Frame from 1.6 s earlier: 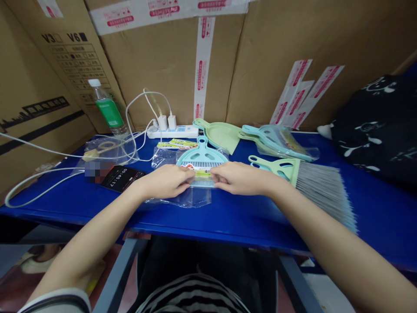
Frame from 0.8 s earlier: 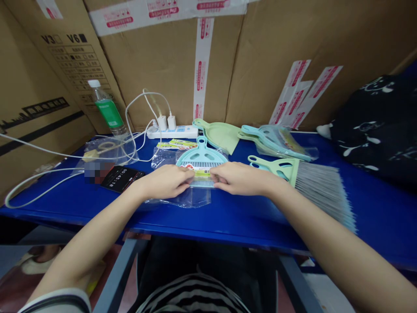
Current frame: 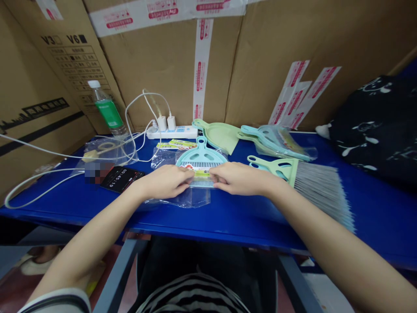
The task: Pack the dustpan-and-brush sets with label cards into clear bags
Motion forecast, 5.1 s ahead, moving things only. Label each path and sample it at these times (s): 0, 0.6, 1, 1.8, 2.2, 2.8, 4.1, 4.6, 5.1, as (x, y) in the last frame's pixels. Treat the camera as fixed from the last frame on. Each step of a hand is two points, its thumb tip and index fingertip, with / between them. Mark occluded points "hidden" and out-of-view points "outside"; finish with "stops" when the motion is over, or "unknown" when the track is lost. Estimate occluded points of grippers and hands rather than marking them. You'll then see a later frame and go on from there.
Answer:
left hand: (185, 185)/(184, 189) (186, 185)/(184, 188) (185, 185)/(184, 189) (186, 185)/(184, 188) (186, 184)/(184, 187) (189, 184)/(185, 188) (189, 175)/(188, 176) (184, 173)/(191, 176) (181, 178)/(194, 178)
right hand: (217, 185)/(218, 188) (217, 184)/(216, 187) (218, 184)/(218, 188) (217, 184)/(217, 187) (216, 183)/(217, 186) (218, 183)/(216, 186) (215, 175)/(210, 173) (213, 170)/(206, 175) (223, 176)/(210, 181)

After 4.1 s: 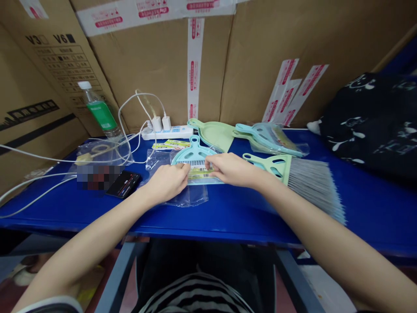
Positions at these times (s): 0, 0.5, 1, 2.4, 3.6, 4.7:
left hand: (185, 175)/(184, 176) (180, 174)/(187, 176) (177, 178)/(190, 178) (171, 172)/(169, 176) (177, 176)/(176, 176) (180, 175)/(198, 174)
right hand: (211, 174)/(206, 172) (209, 169)/(202, 175) (219, 175)/(206, 180) (224, 172)/(224, 178) (205, 154)/(204, 154) (213, 173)/(198, 176)

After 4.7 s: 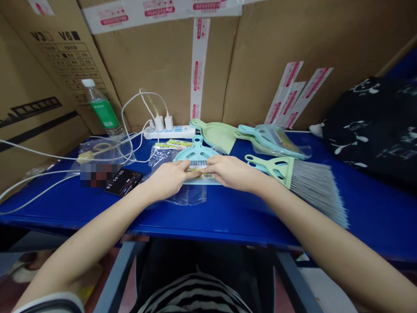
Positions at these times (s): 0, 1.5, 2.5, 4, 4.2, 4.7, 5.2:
left hand: (183, 175)/(200, 174) (178, 171)/(175, 175) (186, 177)/(199, 175) (179, 173)/(176, 176) (180, 173)/(184, 174) (184, 178)/(194, 177) (173, 172)/(178, 176)
right hand: (215, 173)/(200, 176) (230, 172)/(225, 177) (217, 176)/(210, 180) (218, 170)/(217, 173) (211, 174)/(202, 174) (213, 176)/(201, 178) (234, 172)/(221, 177)

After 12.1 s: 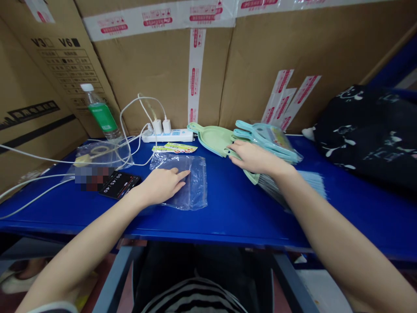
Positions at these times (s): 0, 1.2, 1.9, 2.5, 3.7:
green hand brush with gray bristles: (265, 176) (256, 163) (259, 161) (255, 162) (216, 173)
green dustpan: (214, 139) (214, 139) (217, 139) (196, 151) (213, 193)
left hand: (183, 182)/(188, 172) (185, 178)/(190, 169) (205, 149)/(205, 152) (184, 164)/(185, 167) (180, 162)/(179, 174)
right hand: (229, 157)/(227, 155) (224, 155)/(222, 155) (215, 156)/(219, 156) (213, 151)/(212, 155) (182, 176)/(180, 169)

